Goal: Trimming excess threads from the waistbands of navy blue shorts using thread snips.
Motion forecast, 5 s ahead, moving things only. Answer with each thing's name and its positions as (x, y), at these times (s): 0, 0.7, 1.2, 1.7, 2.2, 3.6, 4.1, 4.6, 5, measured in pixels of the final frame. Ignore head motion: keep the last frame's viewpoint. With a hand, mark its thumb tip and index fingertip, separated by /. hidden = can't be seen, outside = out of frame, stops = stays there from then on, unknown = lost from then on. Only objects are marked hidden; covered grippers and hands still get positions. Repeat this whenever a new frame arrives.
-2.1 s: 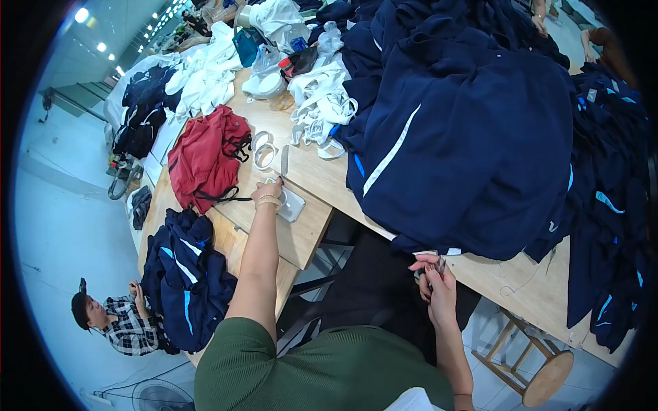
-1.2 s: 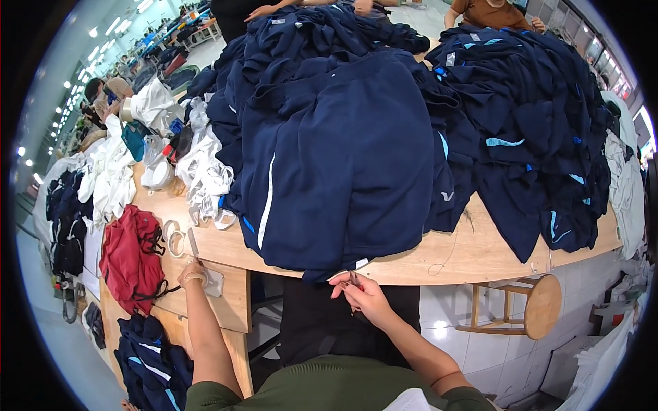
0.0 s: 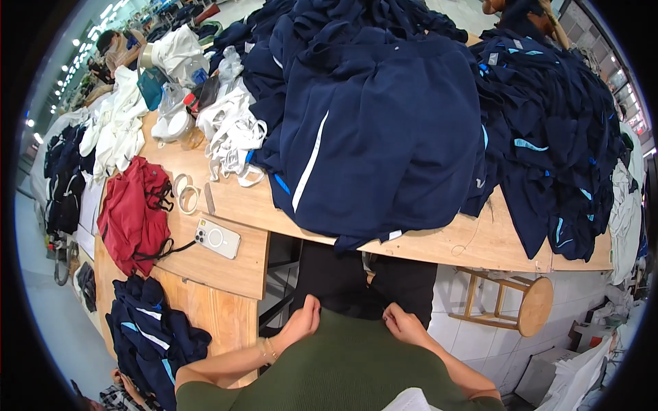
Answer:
navy blue shorts with white stripe: (382, 139) (382, 139) (382, 139) (382, 139) (382, 139) (381, 155) (384, 148) (384, 148) (390, 160)
red-handled thread snips: (390, 317) (481, 203) (489, 217) (479, 252) (476, 244) (467, 184) (482, 208) (497, 170) (450, 78)
left hand: (317, 310)/(314, 305) (357, 226)/(359, 207) (270, 182)/(269, 171) unknown
right hand: (379, 323)/(383, 320) (468, 193)/(468, 191) (486, 218)/(490, 215) (479, 256)/(481, 248) (475, 251)/(479, 243) (454, 179)/(461, 183) (475, 202)/(476, 196) (488, 158)/(487, 156) (439, 81)/(437, 74)

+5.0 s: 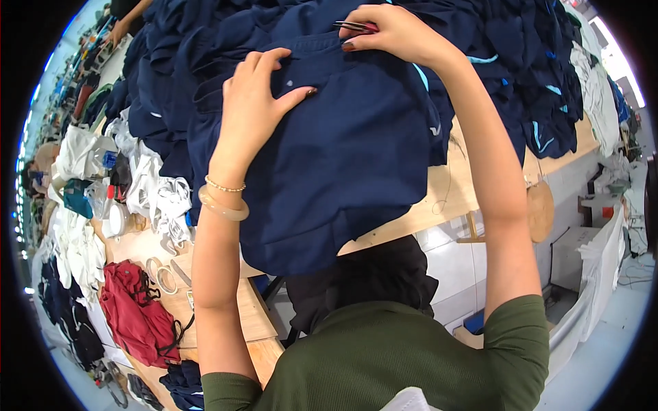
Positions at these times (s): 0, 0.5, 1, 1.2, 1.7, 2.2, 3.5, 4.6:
navy blue shorts with white stripe: (327, 149) (333, 176) (320, 170) (325, 164) (321, 163) (327, 173) (328, 180) (309, 43)
red-handled thread snips: (357, 27) (385, 79) (376, 84) (372, 92) (424, 156) (417, 163) (405, 165) (482, 35)
left hand: (302, 89)/(287, 53) (306, 200)/(295, 200) (334, 211)/(340, 198) (349, 195)/(355, 182) (350, 174)/(357, 161) (344, 157)/(353, 144) (339, 165)/(348, 151) unknown
right hand: (343, 38)/(338, 29) (358, 103)/(362, 95) (348, 106)/(353, 99) (345, 108)/(349, 89) (406, 167)/(417, 135) (399, 171)/(416, 152) (390, 177)/(402, 159) (505, 44)/(487, 19)

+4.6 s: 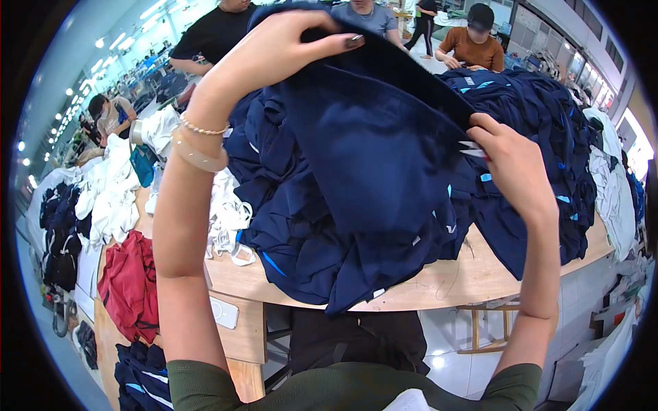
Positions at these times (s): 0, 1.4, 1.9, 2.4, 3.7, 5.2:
navy blue shorts with white stripe: (375, 144) (365, 256) (362, 261) (360, 244) (362, 253) (363, 251)
red-handled thread snips: (474, 149) (436, 171) (418, 215) (390, 179) (411, 213) (402, 215)
left hand: (341, 46)/(334, 39) (318, 197)/(311, 185) (366, 230)/(359, 217) (345, 194)/(343, 197) (367, 215)/(369, 203) (369, 216)/(377, 206)
right hand: (489, 154)/(478, 138) (426, 172)/(422, 166) (410, 210)/(409, 205) (383, 175)/(384, 170) (398, 218)/(411, 213) (389, 219)/(406, 214)

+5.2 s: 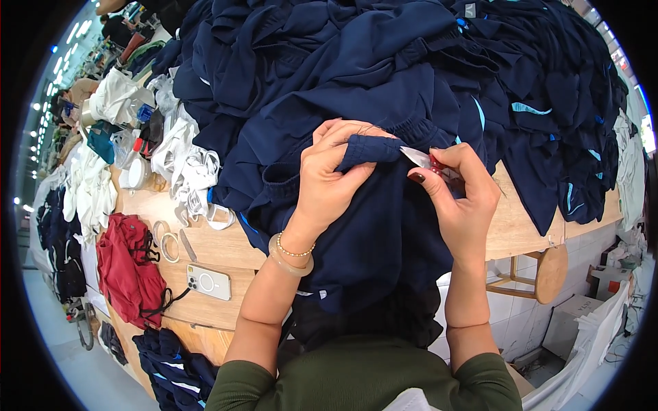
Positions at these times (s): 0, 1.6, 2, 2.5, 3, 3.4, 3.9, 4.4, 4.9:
navy blue shorts with white stripe: (370, 216) (363, 206) (364, 191) (380, 202) (394, 211) (371, 201) (383, 214) (369, 208) (369, 208)
red-handled thread snips: (429, 163) (437, 127) (444, 107) (435, 113) (438, 124) (438, 122) (438, 124) (450, 112) (466, 114)
left hand: (376, 161)/(389, 147) (350, 134)/(372, 127) (349, 129)/(353, 110) (394, 149)/(377, 119) (403, 147)/(385, 144) (337, 157)/(332, 159) (389, 167)/(380, 165) (359, 153)/(351, 132) (317, 102)/(313, 99)
right hand: (409, 170)/(434, 162) (404, 128)/(410, 108) (420, 100)/(425, 101) (416, 110)/(421, 102) (420, 123)/(425, 103) (420, 121)/(424, 103) (421, 121)/(425, 105) (443, 118)/(449, 104) (455, 127)/(464, 108)

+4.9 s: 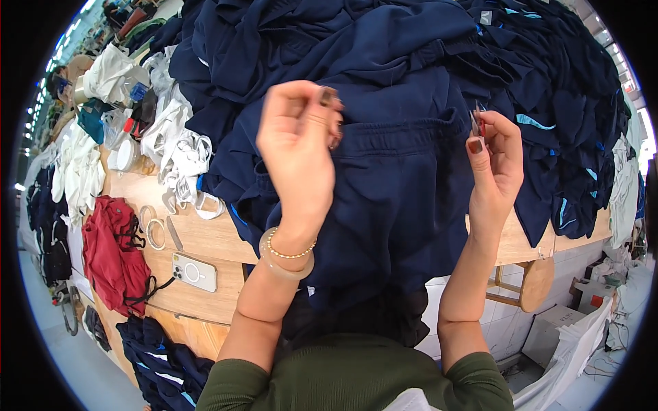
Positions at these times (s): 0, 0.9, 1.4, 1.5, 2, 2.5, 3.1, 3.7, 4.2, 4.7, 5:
red-handled thread snips: (478, 123) (430, 141) (425, 135) (424, 136) (441, 144) (441, 150) (423, 147) (441, 135) (431, 131) stops
left hand: (325, 94)/(322, 91) (377, 136)/(371, 117) (374, 138)/(382, 135) (372, 138)/(384, 136) (374, 146)/(393, 135) (375, 146)/(390, 138) (375, 146)/(391, 139) (373, 148)/(374, 130) (374, 144)/(376, 125) unknown
right hand: (466, 136)/(476, 117) (424, 152)/(433, 133) (417, 147)/(429, 128) (419, 146)/(430, 128) (438, 151)/(450, 138) (437, 159)/(451, 143) (426, 157)/(436, 137) (439, 147)/(452, 125) (428, 140)/(440, 122) stops

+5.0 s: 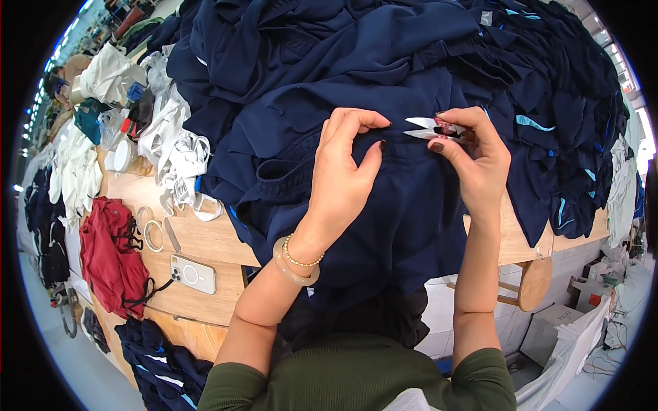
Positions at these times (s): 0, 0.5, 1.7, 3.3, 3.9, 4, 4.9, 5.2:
red-handled thread snips: (434, 129) (436, 118) (437, 121) (425, 127) (466, 121) (464, 123) (425, 133) (443, 119)
left hand: (378, 145)/(380, 125) (374, 143)/(384, 132) (397, 124)/(392, 113) (383, 131)/(383, 121) (412, 136)/(411, 123) (397, 122)/(401, 120) (389, 116)/(392, 118) (393, 133)/(386, 123)
right hand: (426, 142)/(438, 121) (436, 126)/(442, 109) (426, 125)/(427, 114) (425, 132)/(430, 115) (459, 127)/(462, 106) (452, 131)/(460, 111) (436, 141)/(443, 127) (433, 131)/(446, 118)

